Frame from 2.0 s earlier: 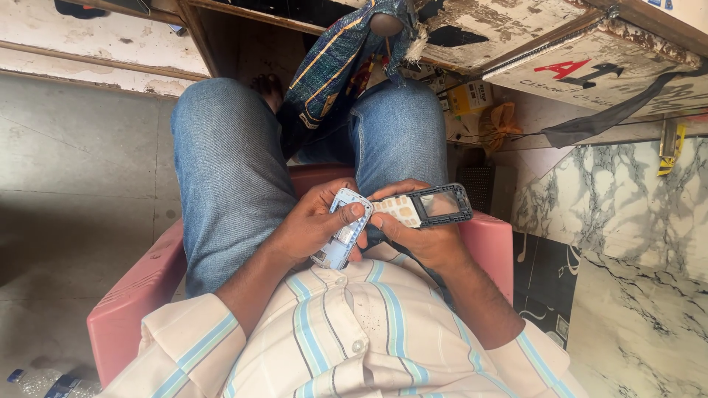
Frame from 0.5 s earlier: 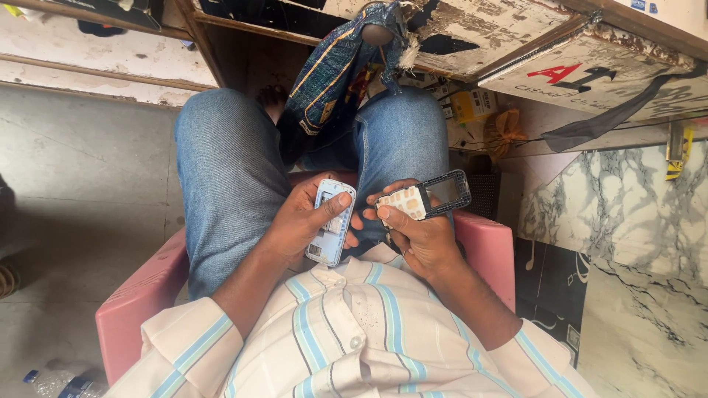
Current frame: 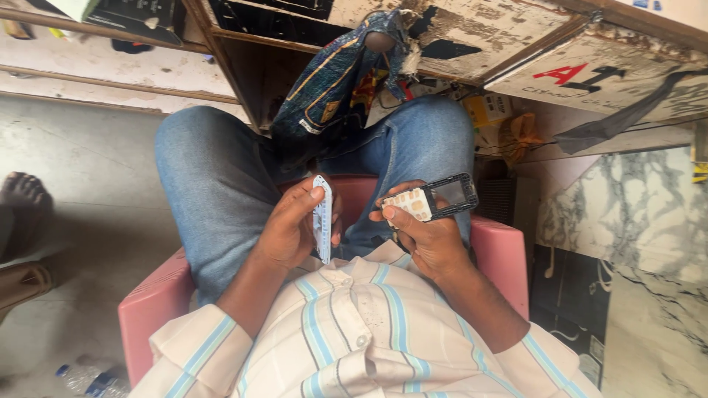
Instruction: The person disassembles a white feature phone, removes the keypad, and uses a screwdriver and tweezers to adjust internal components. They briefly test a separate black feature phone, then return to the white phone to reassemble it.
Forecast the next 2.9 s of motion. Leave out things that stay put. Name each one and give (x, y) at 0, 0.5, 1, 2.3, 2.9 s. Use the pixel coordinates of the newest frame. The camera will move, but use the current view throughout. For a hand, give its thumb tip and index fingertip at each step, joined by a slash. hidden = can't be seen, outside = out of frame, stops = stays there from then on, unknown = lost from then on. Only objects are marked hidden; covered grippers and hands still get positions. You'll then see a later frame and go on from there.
white and light-blue feature phone body: (322, 219) (306, 227) (305, 226) (314, 219) (309, 212)
black phone front cover with white keypad: (429, 201) (429, 203) (428, 200) (438, 201) (526, 135)
left hand: (318, 189)/(328, 202) (279, 182)/(309, 212) (280, 180)/(312, 210) (297, 178)/(336, 192) (279, 168)/(323, 178)
right hand: (390, 211)/(394, 195) (388, 212)/(392, 196) (388, 212)/(391, 197) (408, 205)/(401, 194) (476, 151)/(495, 139)

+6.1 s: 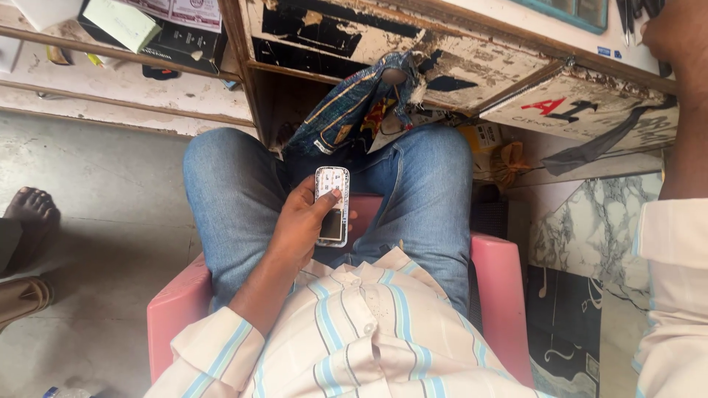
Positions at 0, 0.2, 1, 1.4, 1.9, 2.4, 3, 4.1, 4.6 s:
white and light-blue feature phone body: (332, 206) (334, 206) (355, 201) (420, 201) (477, 210) (474, 212) (470, 224) (478, 236) (496, 205)
black cleaning brush: hidden hidden hidden (482, 231) (528, 234) (522, 250) (554, 221) (548, 225) (566, 217)
left hand: (338, 191)/(339, 182) (340, 192)/(341, 182) (363, 188)/(357, 165) (437, 185)/(427, 167) (493, 198)/(486, 180) (492, 202)/(485, 185) (489, 216)/(485, 196) (494, 237)/(499, 211) (511, 226)/(508, 201)

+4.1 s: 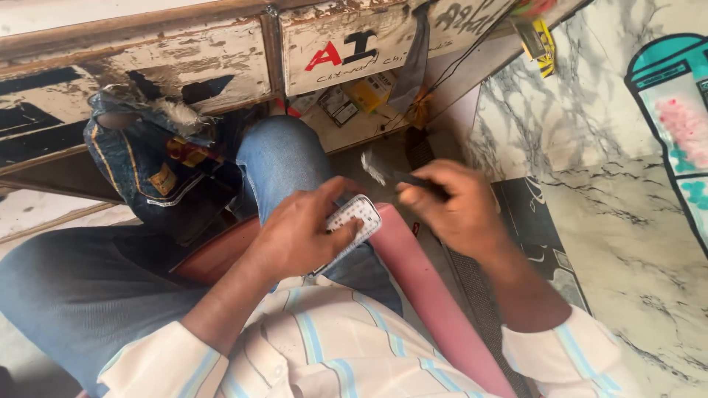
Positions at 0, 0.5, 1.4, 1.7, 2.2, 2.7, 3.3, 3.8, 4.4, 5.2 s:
white and light-blue feature phone body: (345, 230) (349, 189) (307, 188) (308, 192) (312, 191) (314, 191) (296, 181) (298, 182) (297, 175) (277, 173)
black cleaning brush: (412, 181) (433, 160) (414, 170) (420, 176) (377, 184) (406, 187) (418, 216) (397, 213) (396, 208) (388, 197)
left hand: (357, 224)/(358, 192) (344, 216)/(355, 180) (331, 188)/(334, 183) (333, 190)/(336, 187) (333, 195)/(338, 190) (333, 201)/(338, 194) (320, 188)/(323, 179) (324, 187)/(323, 181) (321, 183)/(318, 182) (303, 172)/(304, 169)
right hand: (406, 198)/(411, 187) (394, 181)/(390, 186) (406, 169)/(413, 176) (405, 176)/(418, 184) (385, 189)/(406, 190) (394, 190)/(406, 193) (410, 216)/(429, 226) (394, 216)/(427, 221) (394, 220)/(398, 222) (385, 199)/(409, 213)

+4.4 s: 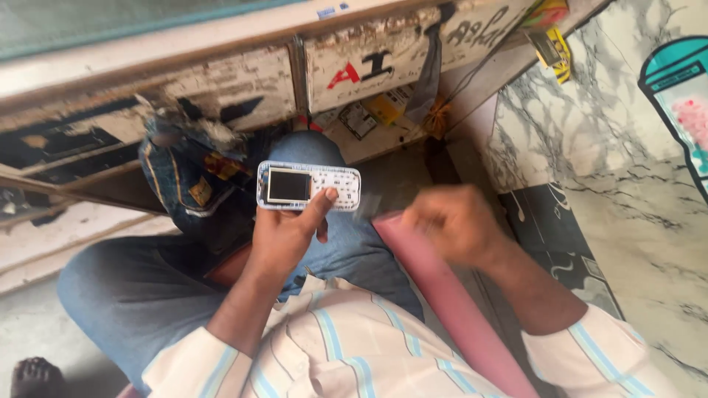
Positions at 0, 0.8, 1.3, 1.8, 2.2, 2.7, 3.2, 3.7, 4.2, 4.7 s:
white and light-blue feature phone body: (309, 187) (290, 185) (289, 183) (286, 187) (302, 248) (263, 248) (244, 231) (239, 239) (235, 264) (228, 275)
black cleaning brush: (400, 212) (395, 203) (368, 209) (422, 178) (399, 95) outside outside outside stops
left hand: (331, 193)/(328, 192) (314, 183)/(315, 180) (307, 182)/(309, 180) (308, 191)/(306, 189) (328, 267)/(329, 255) (289, 263)/(287, 258) (268, 237)/(274, 233) (251, 252)/(259, 228) (256, 290)/(227, 234) (244, 296)/(223, 253)
right hand: (401, 225)/(405, 226) (392, 205)/(415, 217) (373, 211)/(395, 217) (416, 181)/(424, 194) (403, 120)/(398, 99) outside outside (283, 263)/(255, 202) (264, 287)/(228, 231) outside

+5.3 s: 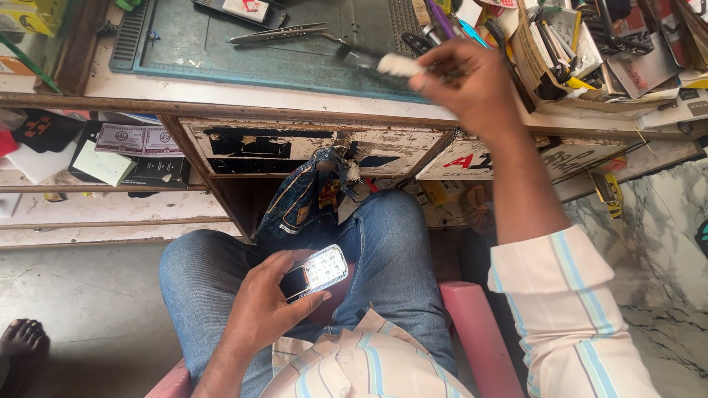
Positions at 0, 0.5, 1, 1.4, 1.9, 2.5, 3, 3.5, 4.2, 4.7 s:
white and light-blue feature phone body: (313, 274) (313, 273) (310, 266) (307, 280) (322, 272) (321, 275) (324, 277) (323, 288) (328, 296) (329, 294)
black phone front cover with white keypad: (382, 62) (343, 75) stops
left hand: (325, 297)/(311, 255) (325, 296)/(312, 252) (324, 289)/(310, 252) (293, 272)/(326, 258) (328, 291)/(325, 268) (333, 297)/(310, 258) (333, 298)/(316, 264) (334, 302)/(324, 277) (336, 317)/(327, 273) (347, 298)/(348, 262)
right hand: (415, 81)/(423, 67) (393, 99)/(395, 66) (366, 237)/(358, 212) (342, 266)/(335, 240) (343, 266)/(334, 240) (358, 257)/(340, 241) (344, 267)/(338, 254) (338, 277)/(327, 267) (340, 276)/(330, 274) (352, 252)/(348, 243)

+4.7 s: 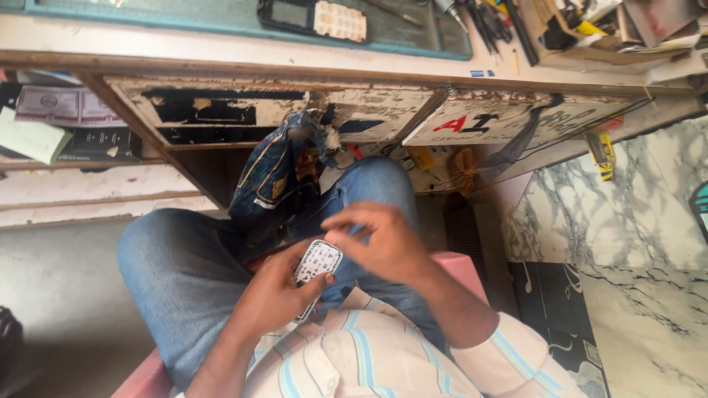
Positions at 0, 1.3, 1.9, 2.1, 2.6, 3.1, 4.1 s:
white and light-blue feature phone body: (313, 276) (294, 271) (291, 270) (293, 271) stops
left hand: (332, 280)/(332, 241) (272, 231)/(313, 221) (270, 233)/(311, 221) (271, 232)/(312, 222) (271, 233)/(314, 223) (277, 233)/(320, 225) (277, 233)/(319, 224)
right hand: (336, 231)/(331, 222) (477, 30)/(482, 25) (478, 31)/(487, 34) outside (498, 15)/(503, 3) (499, 23)/(500, 7) (515, 11)/outside

